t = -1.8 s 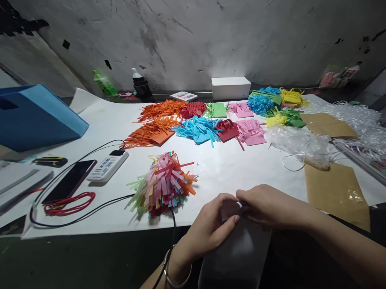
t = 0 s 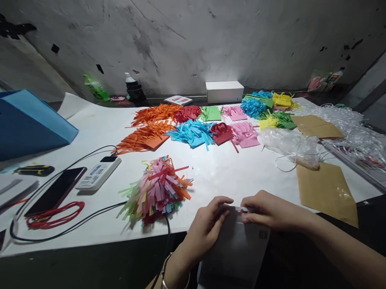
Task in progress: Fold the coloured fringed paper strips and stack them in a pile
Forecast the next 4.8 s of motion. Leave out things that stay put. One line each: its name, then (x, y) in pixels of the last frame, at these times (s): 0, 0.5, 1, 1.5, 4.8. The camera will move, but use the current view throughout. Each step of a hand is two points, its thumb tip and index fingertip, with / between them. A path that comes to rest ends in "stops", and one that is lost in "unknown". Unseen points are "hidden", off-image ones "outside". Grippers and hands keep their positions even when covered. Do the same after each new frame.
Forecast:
white printed packaging box: (234, 249) (232, 248) (231, 243) (230, 246) (230, 221)
tan sheet packet in clear plastic: (326, 191) (326, 191) (326, 191) (326, 191) (254, 200)
left hand: (229, 212)/(232, 203) (215, 210)/(217, 227) (211, 213)/(216, 225) (205, 213)/(211, 228) (236, 182)/(231, 182)
right hand: (242, 221)/(254, 223) (254, 221)/(260, 239) (264, 220)/(256, 241) (268, 232)/(249, 243) unknown

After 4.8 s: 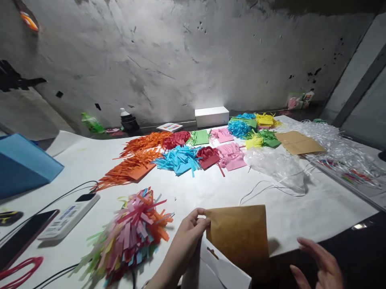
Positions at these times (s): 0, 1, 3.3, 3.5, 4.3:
white printed packaging box: (214, 269) (207, 279) hidden (212, 257) outside
tan sheet packet in clear plastic: (239, 237) (226, 255) (303, 209) (302, 213) (302, 213)
left hand: (214, 217)/(211, 216) (212, 232)/(218, 237) unknown

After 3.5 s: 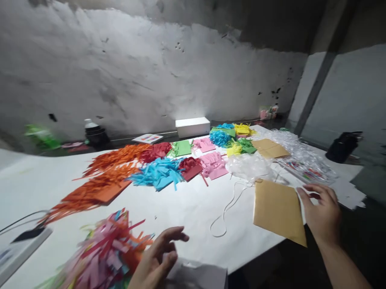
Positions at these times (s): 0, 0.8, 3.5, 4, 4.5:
white printed packaging box: (198, 276) outside (162, 224) (162, 224) (199, 205)
multicoloured bundle of fringed paper: (106, 255) (106, 255) outside (183, 236) (285, 214)
right hand: (297, 189)/(303, 186) (196, 275)/(193, 279) outside/(86, 248) (211, 230)/(209, 211) (286, 223)/(284, 210)

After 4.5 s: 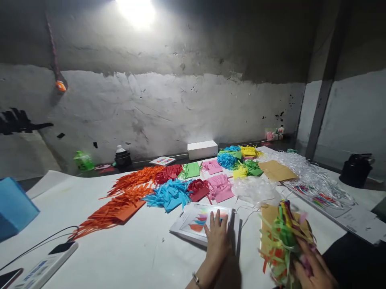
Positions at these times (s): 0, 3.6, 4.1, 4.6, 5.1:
white printed packaging box: (204, 225) hidden hidden outside outside
multicoloured bundle of fringed paper: (286, 241) hidden hidden outside hidden

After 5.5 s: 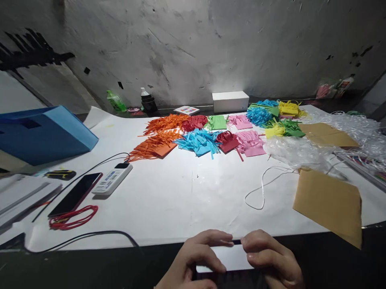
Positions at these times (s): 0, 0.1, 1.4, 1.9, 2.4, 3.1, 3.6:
white printed packaging box: (229, 267) (230, 266) (227, 275) (225, 275) (230, 279) (227, 276) (226, 274)
left hand: (222, 285)/(226, 276) (223, 273)/(227, 262) (240, 286)/(223, 225) outside/(224, 229) outside/(223, 229) outside/(229, 228) outside/(226, 222)
right hand: (260, 260)/(253, 266) (255, 261)/(247, 262) (248, 273)/(226, 271) (242, 268)/(243, 254) unknown

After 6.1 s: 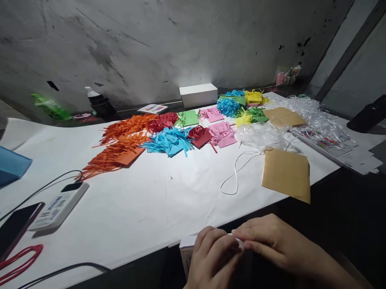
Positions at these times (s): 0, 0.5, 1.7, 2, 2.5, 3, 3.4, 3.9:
white printed packaging box: (214, 255) (227, 256) (231, 186) (232, 176) (243, 171) (228, 171) (224, 174) (225, 175)
tan sheet packet in clear plastic: (286, 173) (286, 173) (286, 173) (268, 172) (268, 167) (243, 167) (238, 169) (239, 168)
left hand: (236, 253)/(245, 254) (204, 253)/(213, 242) unknown
right hand: (243, 249)/(230, 253) (245, 249)/(233, 239) (307, 164)/(308, 160) (290, 151)/(290, 152) (286, 152)/(284, 156) (238, 149)/(234, 151) (233, 148)/(228, 148) (237, 149)/(234, 151)

